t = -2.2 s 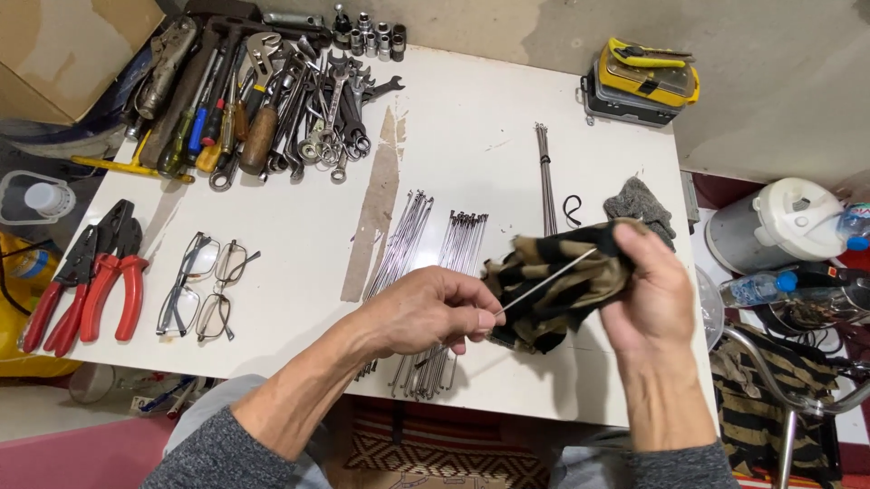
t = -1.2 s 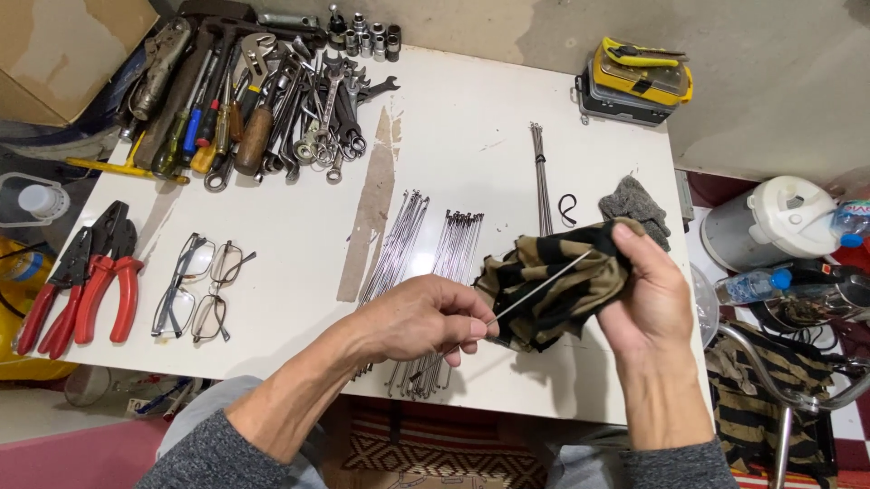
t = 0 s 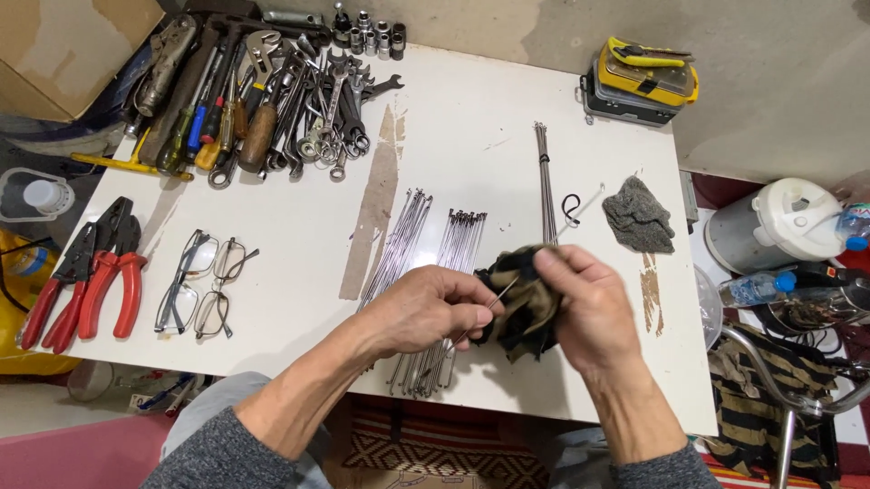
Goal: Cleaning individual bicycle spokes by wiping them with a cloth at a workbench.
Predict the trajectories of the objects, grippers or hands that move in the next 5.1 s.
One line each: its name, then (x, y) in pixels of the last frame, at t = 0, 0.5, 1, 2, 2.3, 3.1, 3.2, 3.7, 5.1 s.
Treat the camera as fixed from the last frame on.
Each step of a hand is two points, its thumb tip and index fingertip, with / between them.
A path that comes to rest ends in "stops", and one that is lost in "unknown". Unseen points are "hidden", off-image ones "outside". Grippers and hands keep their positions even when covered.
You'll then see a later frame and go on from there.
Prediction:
black and tan striped cloth: (525, 300) (547, 287) (526, 294) (515, 310) (540, 293) (532, 299) (542, 292) (524, 305) (552, 290)
silver bicycle spoke: (531, 264) (528, 285) (530, 269) (541, 254) (546, 272) (547, 260) (550, 271) (551, 256) (544, 280)
left hand: (487, 317)/(497, 317) (467, 320)/(472, 324) (476, 311)/(486, 316) (488, 313)/(491, 303) (492, 315)/(500, 315) (497, 317)/(497, 306) (497, 325)/(499, 313) (498, 304)/(506, 304) (496, 336)/(493, 318)
right hand: (542, 256)/(535, 255) (613, 234)/(612, 236) (558, 246)/(556, 248) (525, 273)/(525, 274) (581, 240)/(578, 242) (555, 256)/(554, 255) (589, 241)/(585, 242) (539, 266)/(538, 266) (595, 241)/(590, 241)

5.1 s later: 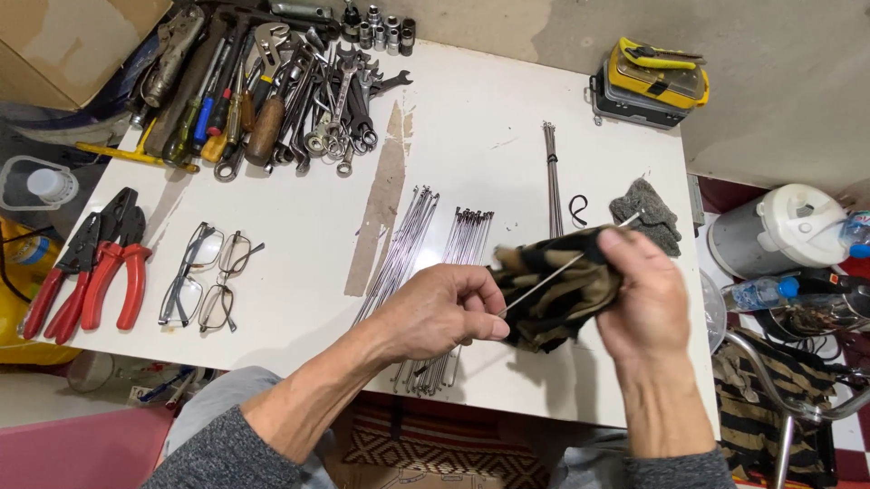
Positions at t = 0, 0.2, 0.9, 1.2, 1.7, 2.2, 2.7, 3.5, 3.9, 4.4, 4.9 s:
black and tan striped cloth: (559, 288) (572, 284) (538, 298) (560, 287) (529, 298) (516, 265) (533, 283) (555, 274) (539, 279) (551, 276) (525, 289)
silver bicycle spoke: (551, 277) (553, 288) (556, 262) (543, 291) (626, 222) (534, 315) (515, 255) (546, 302) (550, 283) (546, 295) (548, 269)
left hand: (502, 332)/(499, 314) (505, 334)/(500, 328) (506, 310)/(514, 311) (506, 319)/(513, 324) (500, 275)/(502, 273) (532, 291)/(534, 333) (509, 317)/(519, 320) (499, 343)/(518, 348) (498, 333)/(513, 330) (499, 337)/(515, 335) (501, 321)/(513, 319)
right hand: (603, 240)/(598, 239) (640, 230)/(640, 225) (565, 254)/(562, 255) (614, 238)/(609, 234) (557, 254)/(558, 249) (504, 302)/(517, 275) (576, 245)/(576, 233) (626, 236)/(630, 227) (591, 250)/(592, 242) (626, 234)/(625, 227) (557, 254)/(553, 247)

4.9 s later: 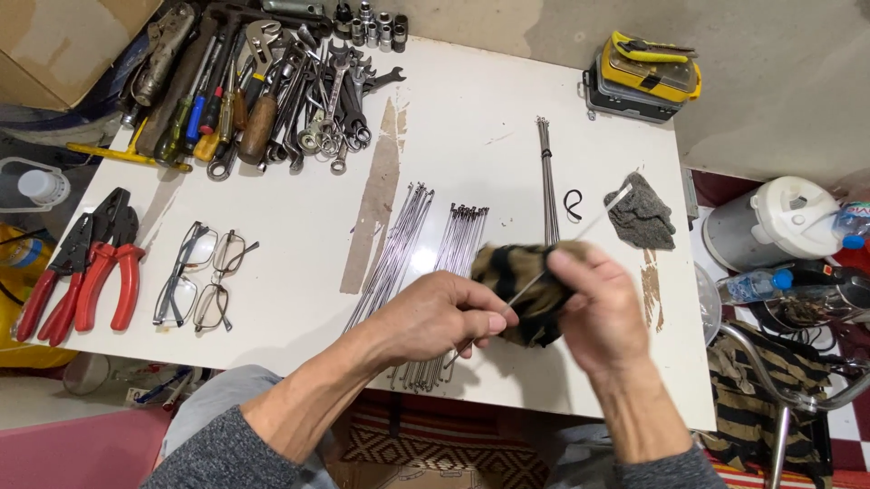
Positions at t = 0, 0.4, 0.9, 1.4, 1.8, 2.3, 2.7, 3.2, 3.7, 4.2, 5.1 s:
black and tan striped cloth: (523, 291) (525, 291) (540, 282) (541, 284) (557, 278) (560, 278) (559, 278) (556, 280) (542, 284) (536, 284) (549, 276)
silver bicycle spoke: (546, 270) (550, 261) (542, 281) (543, 284) (547, 302) (553, 293) (550, 310) (543, 306) (469, 287) (468, 293) hidden
left hand: (500, 323)/(512, 320) (498, 326)/(495, 309) (494, 339)/(489, 321) (496, 343)/(495, 334) (493, 352)/(501, 367) (498, 354)/(483, 350) (502, 363)/(503, 371) (503, 368)/(482, 357) (448, 332)/(430, 326) (439, 337)/(419, 328) (401, 295)/(367, 287)
right hand: (555, 254)/(551, 248) (552, 251)/(549, 241) (593, 240)/(588, 234) (600, 239)/(596, 230) (628, 232)/(632, 224) (635, 231)/(643, 229) (638, 235)/(644, 226) (627, 236)/(634, 229) (594, 252)/(608, 235) (580, 256)/(586, 240) (606, 247)/(615, 224)

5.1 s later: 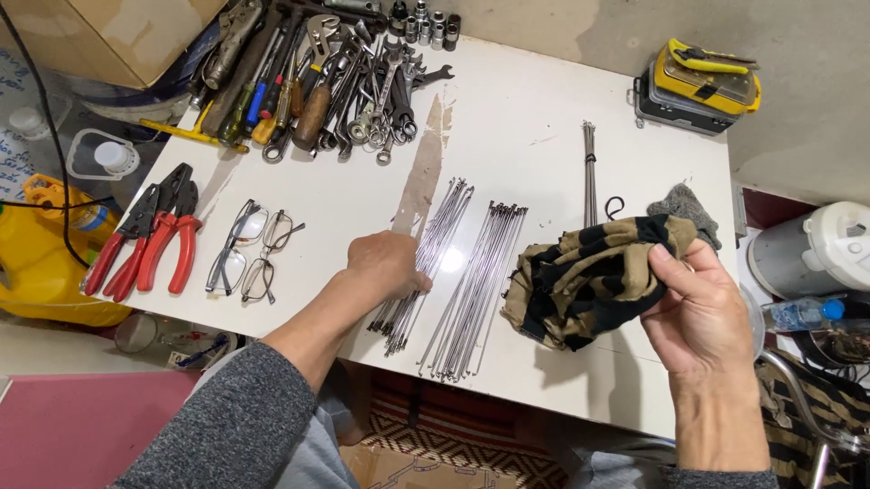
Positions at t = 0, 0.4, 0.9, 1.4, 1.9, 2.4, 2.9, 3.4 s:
black and tan striped cloth: (587, 280) (580, 281) (580, 280) (546, 295) (586, 279) (575, 285) (586, 281) (593, 282)
silver bicycle spoke: hidden hidden (442, 241) (536, 257) (551, 306) (546, 296) (547, 309) (550, 323)
left hand: (434, 288)/(402, 277) (402, 273)/(404, 286) (417, 261)/(418, 271) (522, 284)/(523, 284) (521, 326)/(526, 328) (520, 320)/(525, 316) (515, 332)/(521, 337) (527, 344)/(532, 348)
right hand: (650, 255)/(662, 233) (649, 251)/(651, 241) (644, 251)/(642, 241) (547, 266)/(548, 255) (654, 231)/(661, 228) (638, 239)/(638, 247) (670, 238)/(667, 240) (667, 243)/(668, 238)

